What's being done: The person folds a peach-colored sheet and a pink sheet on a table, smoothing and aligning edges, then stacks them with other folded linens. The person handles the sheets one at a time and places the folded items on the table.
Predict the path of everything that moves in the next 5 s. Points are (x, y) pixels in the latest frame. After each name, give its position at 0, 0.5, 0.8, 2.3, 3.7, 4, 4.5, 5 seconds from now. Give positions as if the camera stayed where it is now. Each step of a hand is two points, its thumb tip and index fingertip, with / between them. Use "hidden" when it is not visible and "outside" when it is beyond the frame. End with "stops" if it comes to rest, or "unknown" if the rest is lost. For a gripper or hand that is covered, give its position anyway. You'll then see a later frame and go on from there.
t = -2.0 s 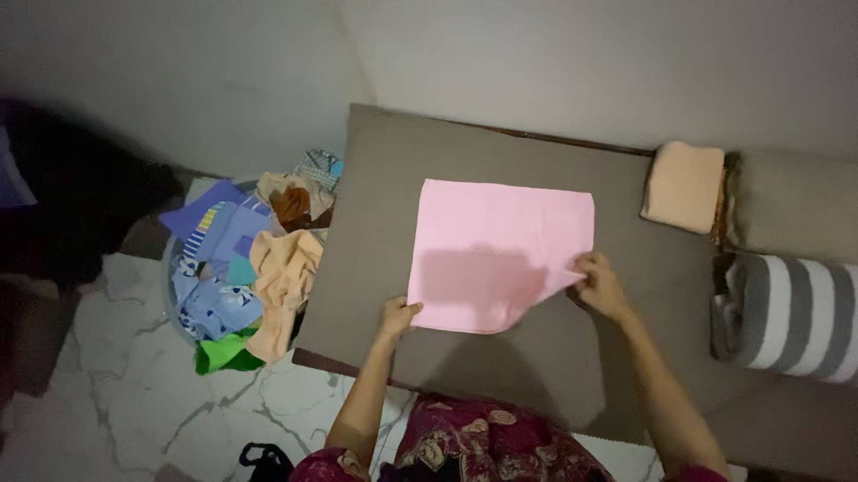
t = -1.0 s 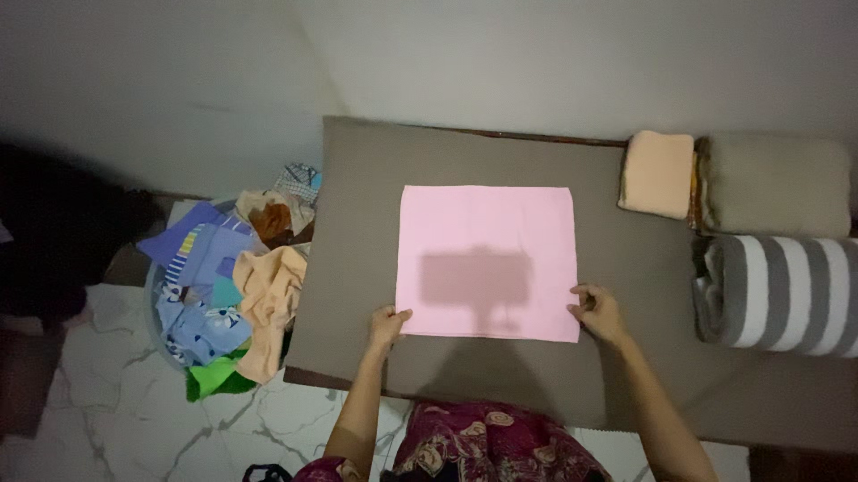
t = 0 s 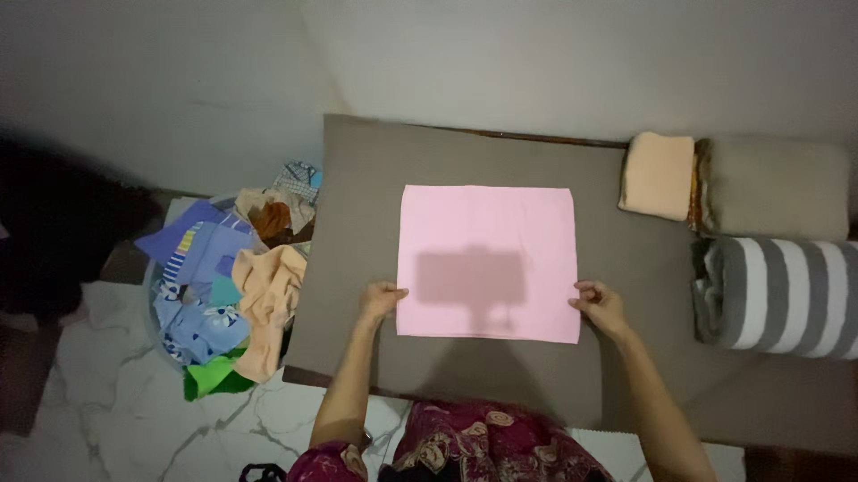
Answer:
pink cloth: (488, 264) (490, 262) (489, 263) (499, 190) (488, 256) stops
left hand: (404, 292)/(400, 294) (402, 262)/(398, 265) (405, 259)/(397, 251) (384, 191)/(387, 182) (408, 278)/(403, 286) (409, 274)/(403, 286) (404, 279)/(401, 289) (403, 281)/(390, 285)
right hand: (570, 301)/(577, 288) (576, 272)/(588, 262) (573, 261)/(587, 249) (618, 195)/(616, 185) (573, 270)/(578, 270) (571, 264)/(574, 268) (573, 261)/(577, 262) (565, 262)/(582, 257)

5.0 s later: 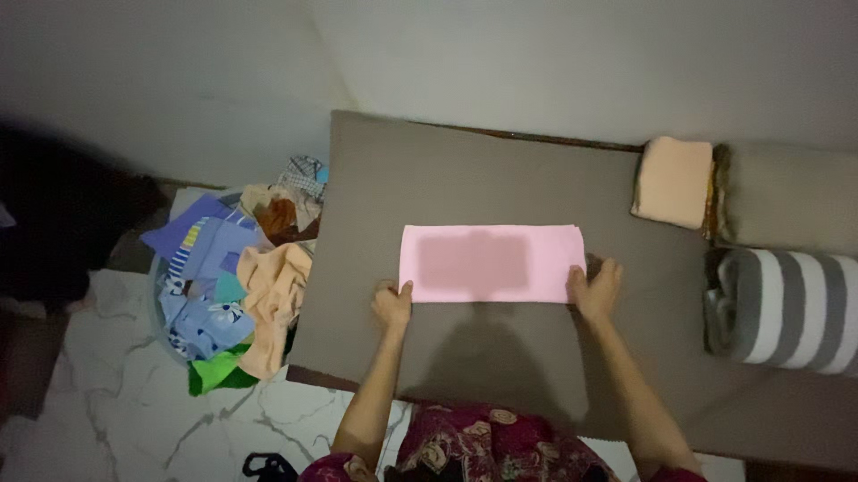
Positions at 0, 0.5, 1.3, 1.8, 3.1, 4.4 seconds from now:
pink cloth: (492, 264) (498, 265) (520, 263) (522, 264) (547, 263) (549, 271)
left hand: (408, 284)/(395, 289) (431, 277)/(422, 275) (463, 296)/(464, 270) (451, 293)/(447, 273) (538, 288)/(530, 270) (502, 283)/(498, 278)
right hand: (575, 269)/(593, 265) (479, 320)/(477, 292) (507, 281)/(515, 262) (514, 285)/(522, 270) (502, 303)/(527, 285) (571, 292)/(576, 297)

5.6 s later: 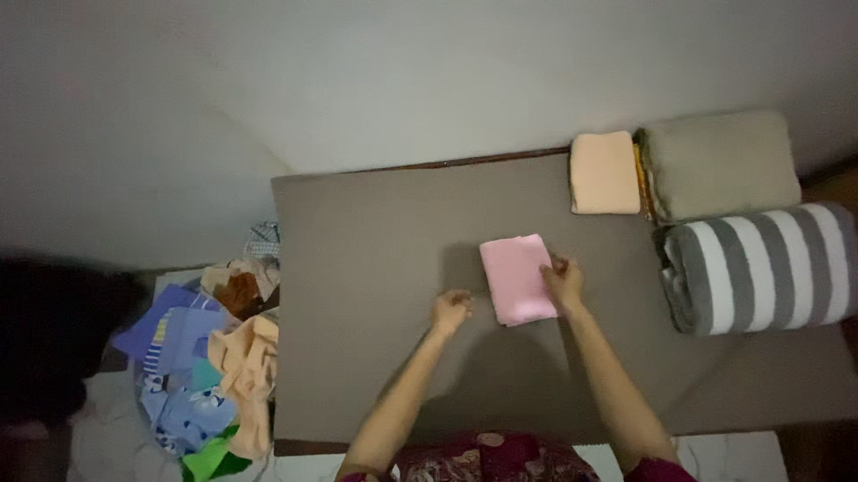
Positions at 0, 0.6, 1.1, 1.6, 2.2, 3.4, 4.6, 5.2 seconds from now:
pink cloth: (519, 278) (527, 278) (611, 243) (623, 251) (605, 256) (588, 177) (596, 168) (604, 167)
peach cloth: (605, 173) (605, 173) (605, 173) (605, 173) (600, 165) (461, 262) (460, 261) (452, 252)
left hand: (469, 298)/(468, 294) (519, 299)/(509, 281) (584, 268)/(580, 241) (599, 278)/(586, 255) (577, 189)/(555, 197) (447, 288)/(431, 282) (447, 285)/(431, 279) (438, 291)/(429, 265)
right hand: (542, 266)/(549, 261) (541, 280)/(539, 283) (631, 271)/(636, 251) (641, 279)/(641, 253) (617, 280)/(642, 262) (600, 184)/(611, 172) (574, 215)/(567, 188) (524, 257)/(523, 246)

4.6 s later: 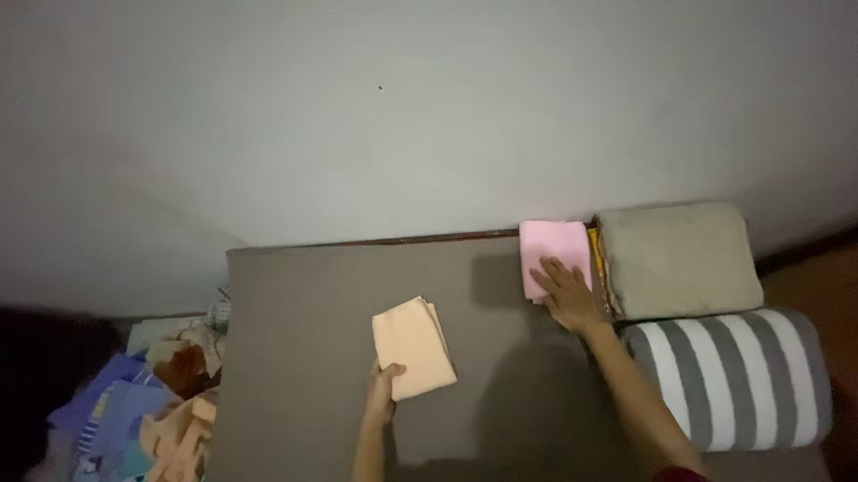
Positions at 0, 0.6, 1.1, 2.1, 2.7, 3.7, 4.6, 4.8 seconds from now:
pink cloth: (555, 258) (558, 264) (558, 264) (563, 252) (490, 310) (478, 332) stops
peach cloth: (413, 348) (396, 347) (387, 385) (372, 394) stops
left hand: (404, 367)/(393, 354) (389, 379)/(382, 350) (390, 416)/(398, 384) (552, 288)/(554, 256) (439, 322)/(439, 314) (460, 353)/(456, 335) (464, 376)/(461, 347) (447, 346)/(430, 325)
right hand: (540, 297)/(533, 268) (481, 346)/(483, 330) (488, 379)/(489, 369) (663, 371)/(658, 360) (599, 357)/(595, 346) (535, 311)/(545, 304) (533, 292)/(541, 285) (497, 330)/(518, 296)

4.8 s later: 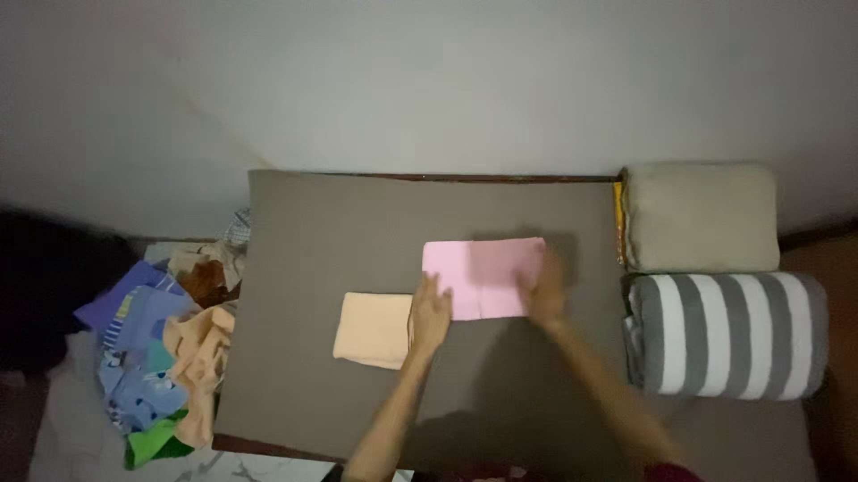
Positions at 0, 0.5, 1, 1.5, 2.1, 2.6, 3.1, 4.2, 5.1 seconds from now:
pink cloth: (484, 278) (501, 274) (517, 278) (519, 281) (534, 272) (575, 215) (577, 218) stops
left hand: (453, 294)/(437, 274) (469, 276)/(441, 254) (484, 266)/(478, 261) (502, 278)/(482, 269) (525, 274)/(513, 256) (560, 219)/(541, 203) (569, 231)/(564, 196) (395, 287)/(379, 275) (392, 290)/(391, 295)
right hand: (503, 283)/(527, 251) (453, 339)/(485, 297) (521, 309)/(511, 303) (531, 311)/(539, 313) (543, 306)/(553, 299) (590, 246)/(608, 233) (591, 250)/(605, 231) (525, 261)/(537, 232) (447, 289)/(451, 260)

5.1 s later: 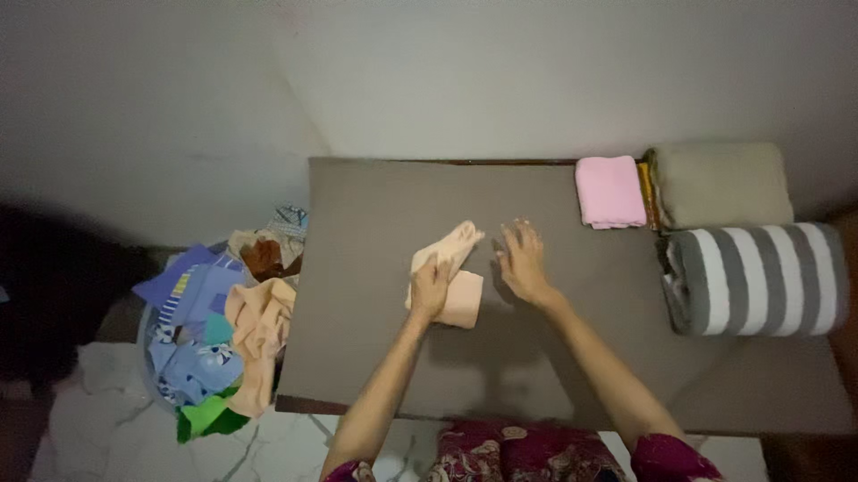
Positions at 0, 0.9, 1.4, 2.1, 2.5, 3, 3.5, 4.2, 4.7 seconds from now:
peach cloth: (446, 277) (484, 205) (469, 278) (467, 276) (452, 295) (443, 297) (467, 230) (468, 210) (474, 291)
left hand: (447, 261)/(442, 269) (435, 186)/(449, 174) (402, 263)/(403, 268) (464, 280)/(450, 283) (437, 333)/(433, 330) (454, 345)/(449, 342) (372, 265)/(371, 260) (373, 226)/(366, 207) (403, 343)/(395, 337)
right hand: (502, 254)/(505, 227) (520, 264)/(514, 247) (519, 276)/(519, 266) (498, 334)/(497, 327) (500, 319)/(501, 303) (509, 296)/(507, 283) (570, 201)/(556, 195) (602, 210)/(590, 202) (572, 345)/(557, 322)

